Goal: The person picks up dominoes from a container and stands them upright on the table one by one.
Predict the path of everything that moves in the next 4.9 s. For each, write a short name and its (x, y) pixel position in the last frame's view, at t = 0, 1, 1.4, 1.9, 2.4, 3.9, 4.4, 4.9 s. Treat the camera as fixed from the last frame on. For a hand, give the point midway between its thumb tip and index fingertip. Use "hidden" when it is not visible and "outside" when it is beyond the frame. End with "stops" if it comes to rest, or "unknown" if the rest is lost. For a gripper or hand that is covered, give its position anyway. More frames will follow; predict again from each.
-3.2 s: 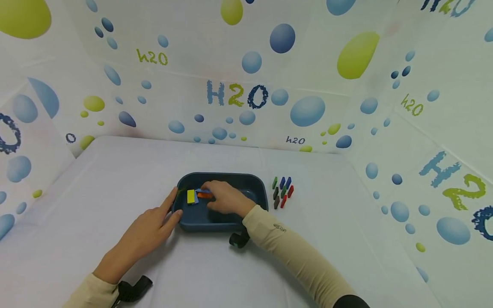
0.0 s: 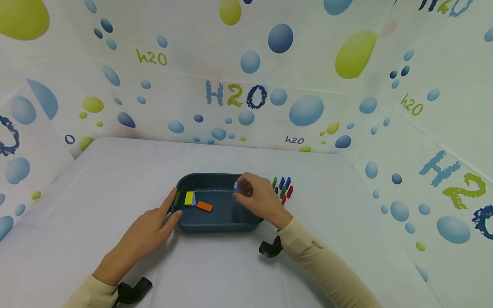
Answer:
light blue domino: (236, 187) (257, 189) (263, 188) (277, 190) (285, 193) (292, 198) stops
right hand: (229, 191) (249, 193) (255, 192) (269, 193) (277, 197) (284, 201) (285, 200) (286, 191)

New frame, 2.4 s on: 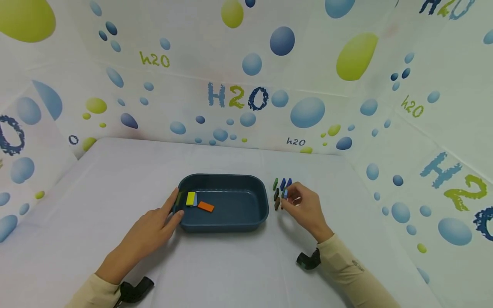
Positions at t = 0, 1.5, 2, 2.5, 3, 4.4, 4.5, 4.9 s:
right hand: (278, 198) (285, 202) (286, 201) (287, 192) (258, 184) (197, 200) (196, 200) (196, 206)

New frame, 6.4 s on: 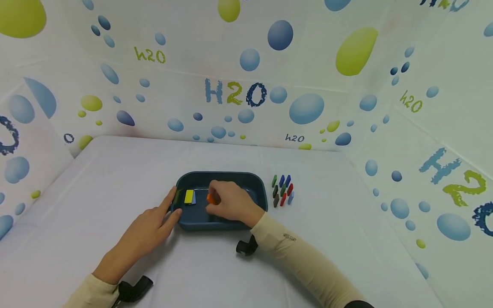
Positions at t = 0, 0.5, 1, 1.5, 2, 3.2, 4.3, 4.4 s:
orange domino: (210, 198) (227, 190) (246, 181) (269, 172) (282, 168) (297, 172) (295, 180) (295, 179)
right hand: (202, 202) (219, 195) (239, 186) (262, 175) (274, 171) (290, 173) (288, 181) (288, 181)

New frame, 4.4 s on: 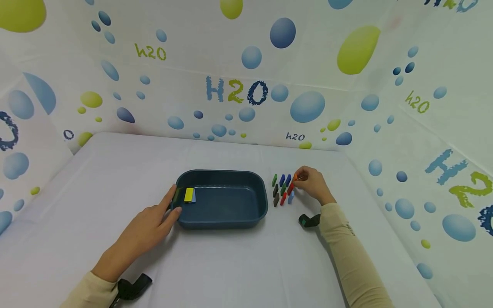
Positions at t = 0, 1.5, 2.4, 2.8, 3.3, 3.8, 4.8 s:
yellow domino: (189, 194) (189, 194) (189, 194) (189, 194) (193, 203) (200, 201) (212, 196)
right hand: (288, 180) (267, 160) (199, 191) (186, 197) (185, 206) (201, 209) (205, 199)

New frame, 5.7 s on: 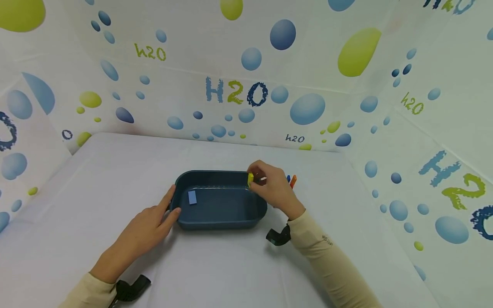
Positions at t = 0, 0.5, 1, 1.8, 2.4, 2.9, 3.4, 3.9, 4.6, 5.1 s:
yellow domino: (250, 179) (272, 175) (288, 176) (298, 179) (296, 185) stops
right hand: (243, 179) (265, 175) (281, 175) (291, 178) (290, 184) (289, 187) (289, 186) (294, 185) (247, 178) (208, 186)

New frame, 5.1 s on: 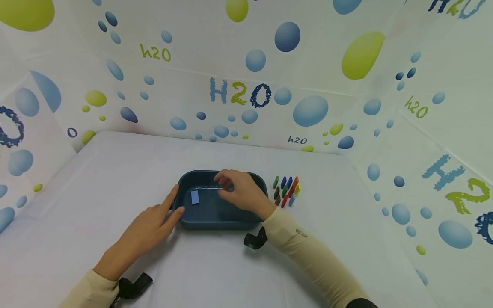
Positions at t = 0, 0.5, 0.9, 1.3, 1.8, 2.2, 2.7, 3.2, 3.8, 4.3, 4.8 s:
light blue domino: (195, 197) (195, 197) (195, 198) (199, 199) (199, 200) (200, 199) (200, 199) (216, 192) (234, 187) (250, 182) (273, 178)
right hand: (211, 186) (190, 189) (188, 196) (188, 204) (189, 207) (189, 206) (192, 202) (208, 193) (225, 190) (242, 184) (266, 179)

